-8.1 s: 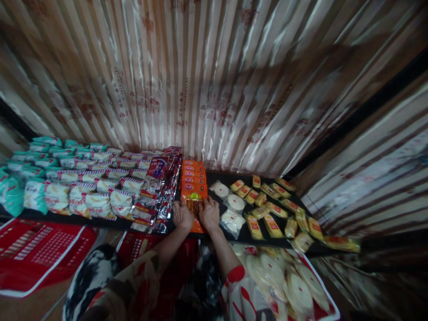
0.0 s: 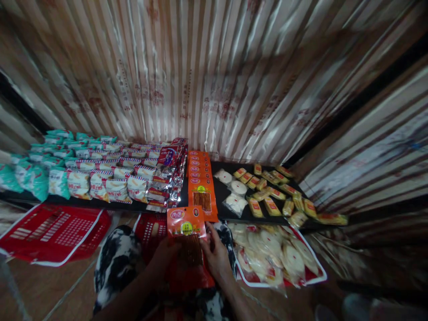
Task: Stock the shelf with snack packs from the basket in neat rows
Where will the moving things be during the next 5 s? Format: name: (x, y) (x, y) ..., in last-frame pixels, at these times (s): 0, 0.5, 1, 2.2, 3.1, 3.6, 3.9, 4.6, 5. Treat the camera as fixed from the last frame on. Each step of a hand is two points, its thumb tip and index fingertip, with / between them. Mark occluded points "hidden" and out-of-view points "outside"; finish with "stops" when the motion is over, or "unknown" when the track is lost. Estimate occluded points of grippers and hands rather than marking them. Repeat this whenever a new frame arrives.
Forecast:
orange snack stick pack: (189, 249) (204, 213) (203, 209) (203, 206) (201, 207) (200, 206) (200, 207) (199, 206) (197, 209)
left hand: (184, 246)/(187, 240) (195, 208)/(190, 198) (195, 205)/(187, 196) (207, 201)/(204, 192) (202, 200)/(200, 191) stops
right hand: (203, 239)/(206, 223) (216, 207)/(214, 201) (214, 204)/(212, 199) (212, 200)/(210, 194) (209, 196)/(208, 191) (211, 175)/(211, 174) (211, 168)/(207, 168) (199, 165)/(200, 159) (187, 171)/(188, 164)

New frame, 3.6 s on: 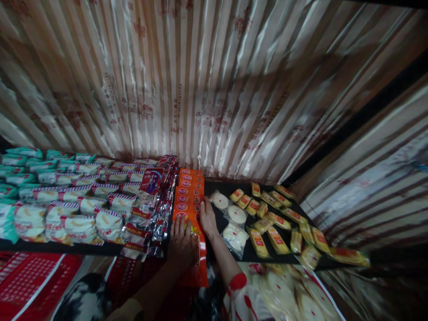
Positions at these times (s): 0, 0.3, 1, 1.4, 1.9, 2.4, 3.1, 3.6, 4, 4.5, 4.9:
right hand: (203, 201)/(204, 197) (203, 193)/(199, 191) (190, 188)/(191, 180) (176, 194)/(177, 185) (180, 191)/(178, 186) (181, 191)/(182, 184) (178, 190)/(180, 184) (178, 186)/(179, 182) stops

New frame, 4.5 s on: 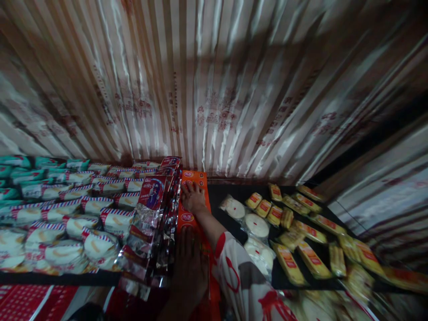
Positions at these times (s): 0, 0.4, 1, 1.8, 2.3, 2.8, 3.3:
right hand: (183, 195)/(182, 186) (183, 194)/(182, 186) (182, 194)/(182, 186) (214, 226)/(210, 216) (218, 226)/(211, 215) (222, 224)/(218, 212) unknown

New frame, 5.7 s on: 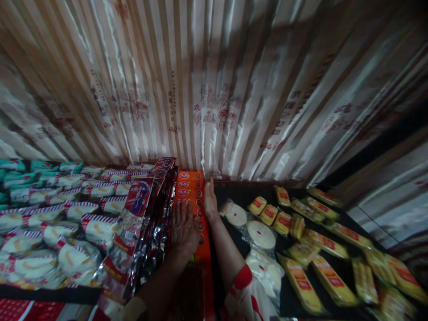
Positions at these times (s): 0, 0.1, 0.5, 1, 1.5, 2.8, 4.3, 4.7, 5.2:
orange snack stick pack: (191, 281) (191, 281) (191, 281) (191, 281) (187, 282) (157, 312) (157, 312) (170, 306) (183, 295)
left hand: (194, 218)/(189, 203) (195, 218)/(190, 203) (195, 218)/(192, 204) (208, 260)/(204, 238) (204, 301)/(201, 269) (127, 262)/(127, 235) (129, 252)/(123, 226) (119, 274)/(114, 241) outside

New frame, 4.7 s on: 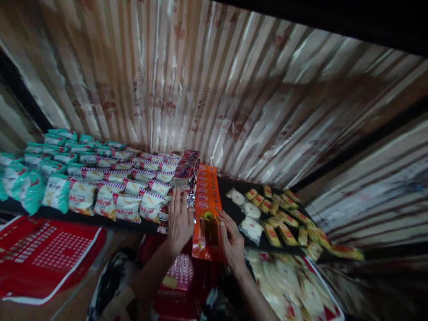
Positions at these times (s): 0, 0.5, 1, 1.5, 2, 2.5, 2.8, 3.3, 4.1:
clear pack of round white rice crackers: (251, 230) (251, 230) (252, 230) (256, 238) (268, 271) (263, 265) (255, 263) (255, 273) (240, 267)
left hand: (189, 209)/(188, 193) (228, 276)/(236, 265) (231, 295)/(237, 281) (246, 307)/(252, 292) (269, 281)/(256, 263) (267, 271)/(255, 261) (262, 266)/(247, 260) (263, 279)/(248, 272) (237, 274)/(231, 268)
right hand: (222, 224)/(216, 218) (258, 251)/(256, 239) (257, 250)/(250, 242) (277, 244)/(270, 241) (292, 264)/(282, 256) (282, 277)/(268, 266) (274, 256)/(263, 246) (263, 253)/(253, 246) (248, 217)/(242, 209)

